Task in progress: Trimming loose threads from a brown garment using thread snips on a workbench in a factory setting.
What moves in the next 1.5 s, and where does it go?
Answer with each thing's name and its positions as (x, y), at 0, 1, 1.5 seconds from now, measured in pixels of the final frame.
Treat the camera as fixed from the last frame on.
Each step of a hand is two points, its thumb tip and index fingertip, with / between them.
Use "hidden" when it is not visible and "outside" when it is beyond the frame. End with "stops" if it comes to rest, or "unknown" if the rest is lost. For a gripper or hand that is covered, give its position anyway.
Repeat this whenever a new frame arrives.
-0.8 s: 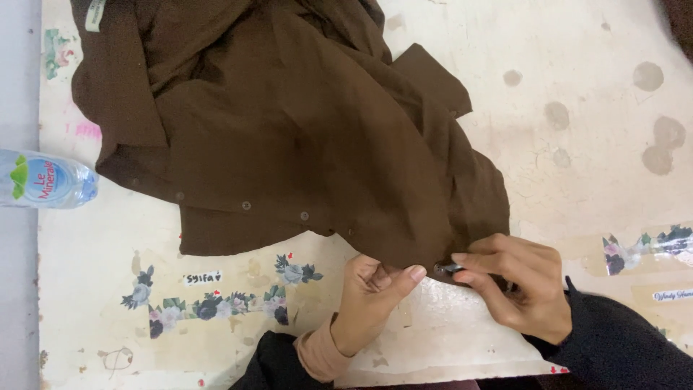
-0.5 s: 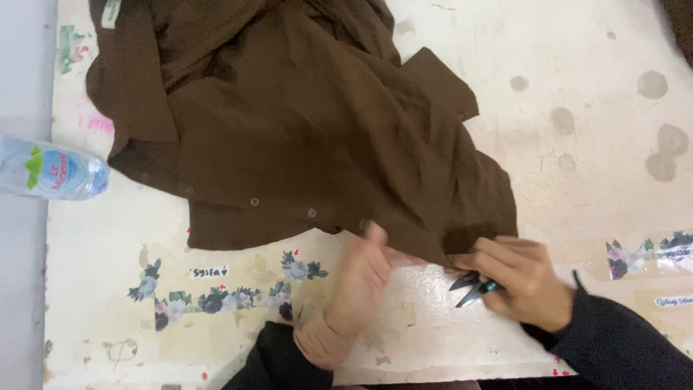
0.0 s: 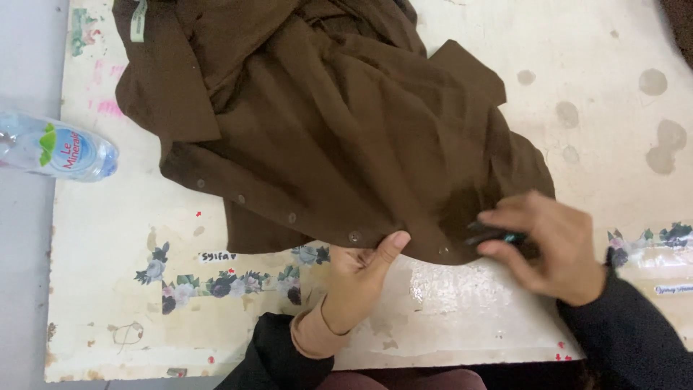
black thread snips: (496, 235) (483, 273) (481, 272)
left hand: (404, 236)/(372, 262) (381, 235)/(374, 279) (372, 244)/(344, 274)
right hand: (482, 249)/(490, 220) (471, 253)/(455, 243) (437, 266)/(444, 241)

